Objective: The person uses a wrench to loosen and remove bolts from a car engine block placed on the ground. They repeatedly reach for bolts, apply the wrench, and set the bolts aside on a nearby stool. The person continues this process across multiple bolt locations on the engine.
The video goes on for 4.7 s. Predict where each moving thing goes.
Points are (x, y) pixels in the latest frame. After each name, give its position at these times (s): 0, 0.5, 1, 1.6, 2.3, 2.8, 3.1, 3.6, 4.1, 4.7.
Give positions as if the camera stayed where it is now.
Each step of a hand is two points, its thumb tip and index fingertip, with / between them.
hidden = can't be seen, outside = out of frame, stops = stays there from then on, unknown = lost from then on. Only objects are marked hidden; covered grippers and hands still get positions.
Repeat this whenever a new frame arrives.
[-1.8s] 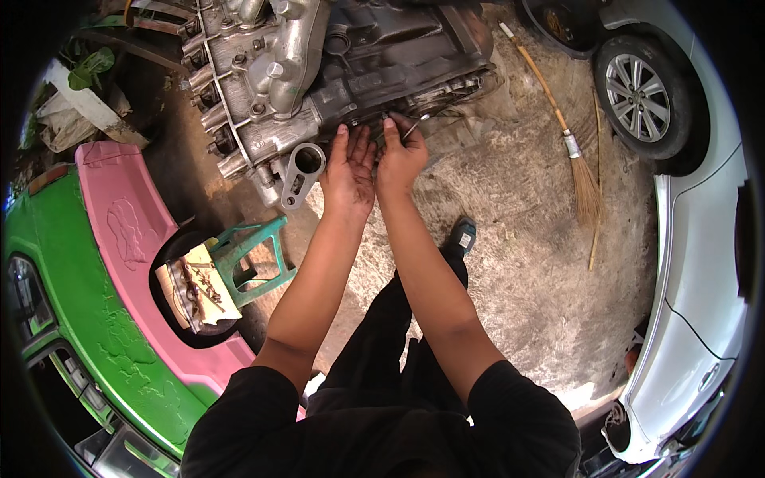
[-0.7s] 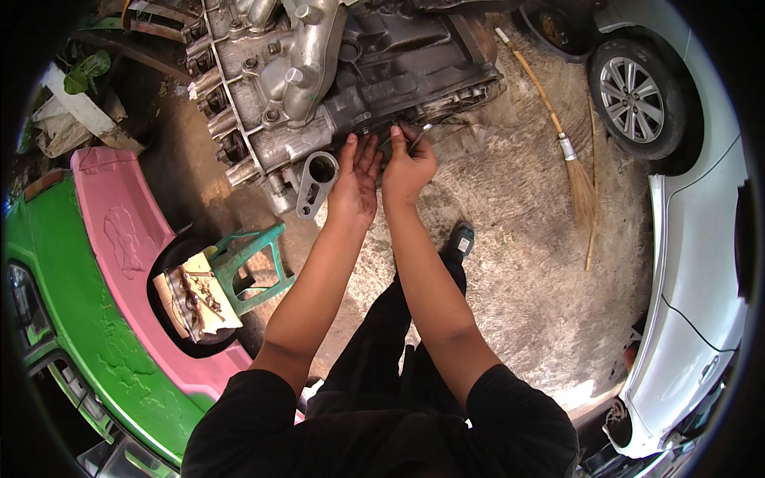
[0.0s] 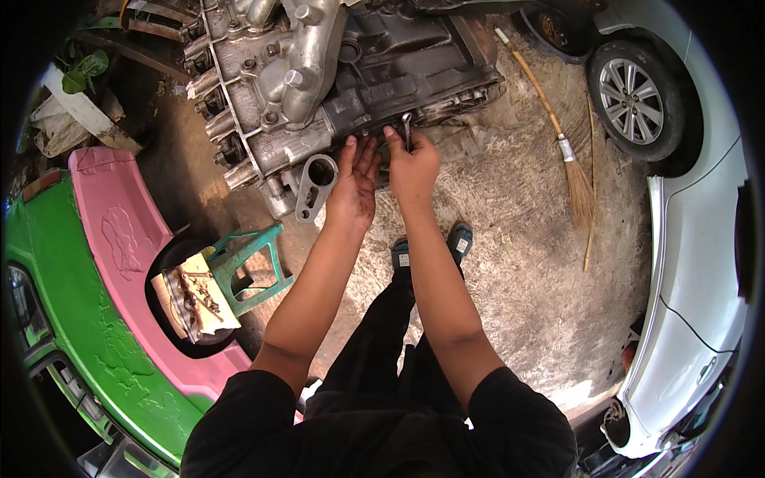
small silver wrench: (408, 131) (410, 130) (414, 123) (416, 129) (413, 123) (412, 129) (418, 119) (426, 128) (420, 125) (427, 115)
left hand: (350, 140)/(352, 137) (352, 138)/(358, 136) (351, 138)/(356, 138) (351, 138)/(352, 139) (344, 147)/(342, 142) (343, 143)/(346, 140) (345, 142)/(346, 139) (346, 144)/(347, 141) (346, 146)/(349, 142) (352, 156)/(351, 140)

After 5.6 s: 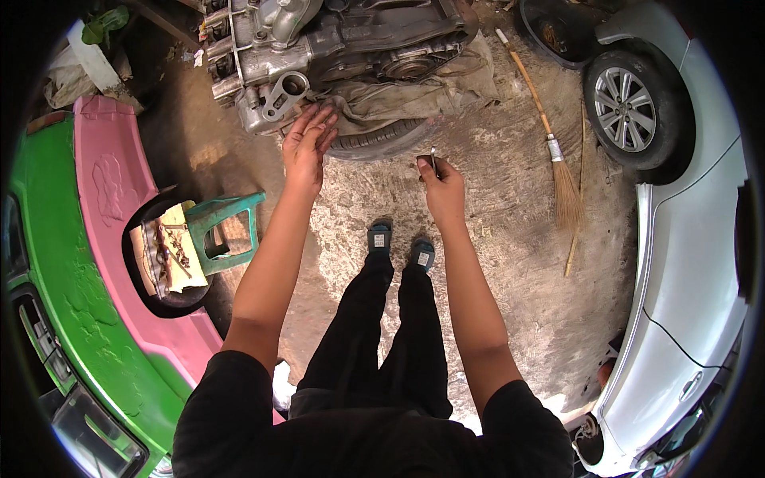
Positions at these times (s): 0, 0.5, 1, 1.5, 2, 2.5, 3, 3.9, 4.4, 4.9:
small silver wrench: (434, 163) (376, 196) (210, 248) (197, 260) (191, 254) (255, 234) (443, 174) (351, 104) (354, 106) (345, 104)
small dark engine bolt: (422, 178) (366, 201) (208, 252) (192, 257) hidden hidden hidden hidden hidden hidden
left hand: (319, 124)/(317, 106) (252, 227)/(250, 211) (191, 298)/(187, 291) (189, 305)/(185, 297) (187, 306)/(184, 301) (218, 276)/(216, 266) (301, 176)/(304, 160) (323, 134)/(322, 110) (311, 142)/(311, 130) (305, 146)/(300, 132)
right hand: (419, 161)/(420, 164) (371, 210)/(364, 200) (210, 255)/(211, 254) (197, 265)/(196, 257) (193, 262)/(191, 257) (246, 253)/(247, 240) (408, 171)/(414, 161) (336, 99)/(341, 92) (330, 93)/(336, 92) (330, 92)/(338, 92)

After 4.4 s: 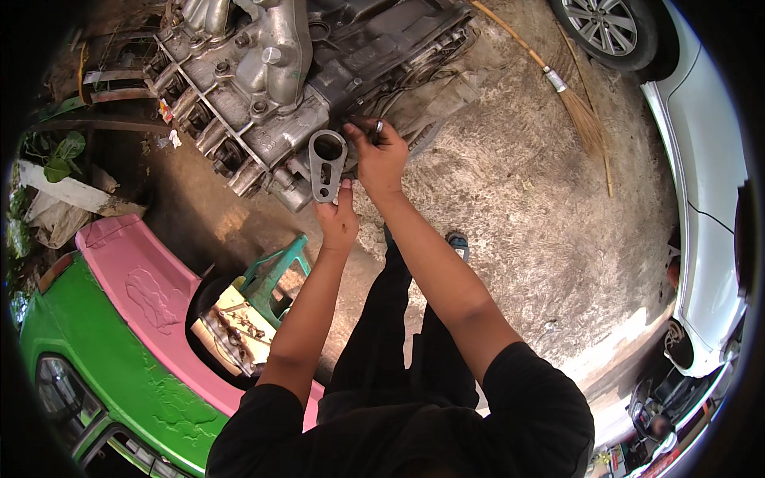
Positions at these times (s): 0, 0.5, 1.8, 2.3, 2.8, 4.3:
small silver wrench: (378, 130) (367, 132) (358, 123) (372, 115) (410, 127) (434, 107)
left hand: (347, 182)/(340, 170) (343, 188)/(329, 176) (333, 190)/(331, 186) (332, 196)/(330, 186) (343, 215)/(318, 192) (400, 183)/(387, 153)
right hand: (346, 127)/(351, 123) (347, 126)/(354, 123) (343, 123)/(360, 133) (351, 120)/(359, 140) (395, 142)/(397, 137) (456, 112)/(448, 100)

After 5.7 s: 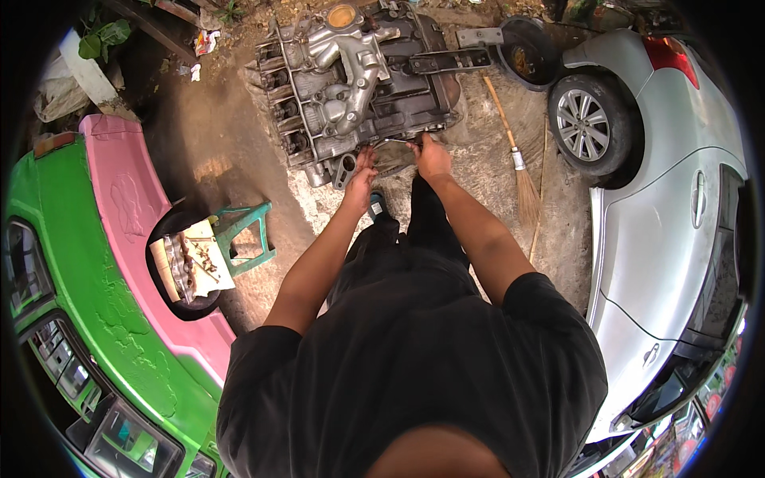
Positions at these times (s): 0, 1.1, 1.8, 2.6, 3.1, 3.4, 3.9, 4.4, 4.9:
small silver wrench: (396, 141) (403, 155) (400, 140) (374, 159) (403, 161) (396, 139) (393, 136) (392, 137) (397, 141)
left hand: (374, 171)/(366, 146) (362, 190)/(359, 170) (369, 182)/(358, 158) (329, 197)/(325, 185) (346, 197)/(342, 180) (370, 176)/(364, 151) stops
right hand: (411, 146)/(424, 143) (413, 157)/(415, 154) (412, 144)/(422, 144) (378, 152)/(371, 163) (408, 167)/(406, 170) (412, 148)/(415, 146) (415, 146)/(416, 141) (409, 143)/(413, 140) (411, 145)/(426, 142)

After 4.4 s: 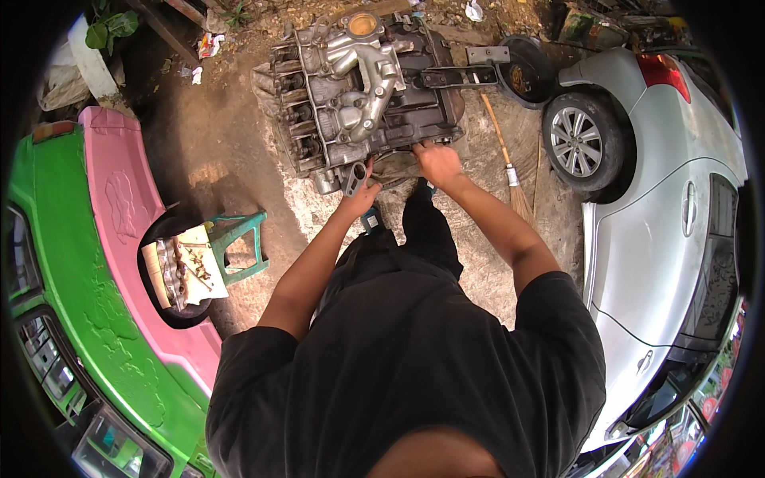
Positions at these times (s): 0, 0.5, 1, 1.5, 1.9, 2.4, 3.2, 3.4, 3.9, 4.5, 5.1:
small silver wrench: (398, 149) (402, 153) (375, 168) (414, 160) (401, 150) (401, 149) (374, 165) (380, 166) (403, 152) stops
left hand: (379, 185)/(372, 159) (374, 189)/(368, 160) (344, 209)/(339, 195) (374, 199)/(367, 173) (390, 182)/(378, 157) (386, 181)/(376, 159) (339, 221)/(331, 197) (338, 216)/(329, 193) (381, 188)/(373, 163) (386, 181)/(373, 155) (362, 204)/(354, 182)
right hand: (415, 156)/(419, 152) (415, 158)/(429, 155) (381, 165)/(374, 171) (426, 169)/(427, 165) (415, 157)/(419, 156) (412, 154)/(420, 151) (383, 162)/(373, 172) (382, 166)/(369, 176) (417, 159)/(418, 156) (414, 154)/(418, 153) (410, 152)/(423, 154)

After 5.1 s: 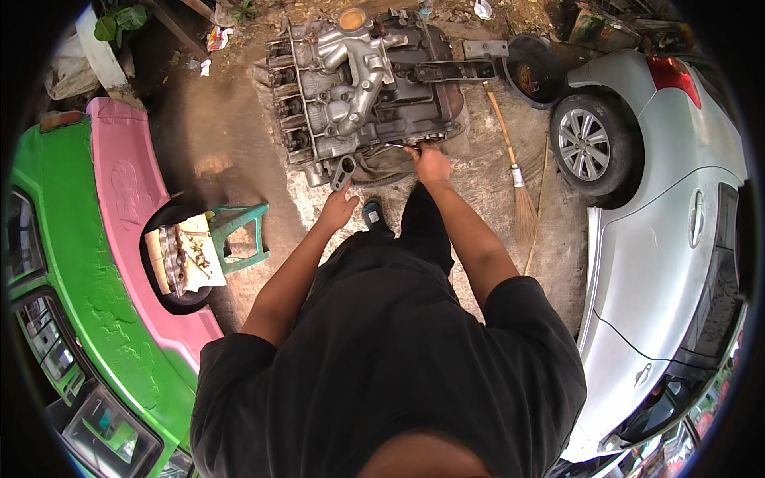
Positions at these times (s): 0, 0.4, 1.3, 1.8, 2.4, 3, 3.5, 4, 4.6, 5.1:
small silver wrench: (396, 146) (379, 167) (399, 147) (389, 145) (390, 145) (392, 146) (393, 144) (392, 145) (395, 151) (379, 151)
left hand: (356, 198)/(349, 176) (330, 216)/(322, 192) (369, 176)/(368, 158) (373, 177)/(357, 152) (373, 173)/(361, 151) (361, 188)/(363, 178) (356, 193)/(355, 196) (359, 192)/(356, 195) (361, 189)/(352, 176) (372, 182)/(362, 160)
right hand: (406, 147)/(420, 150) (385, 167)/(392, 185) (411, 150)/(418, 150) (410, 153)/(409, 153) (407, 150)/(413, 151) (406, 149)/(416, 151) (407, 150)/(419, 154) (405, 147)/(418, 149) (403, 156)/(415, 159) (391, 151)/(404, 153)

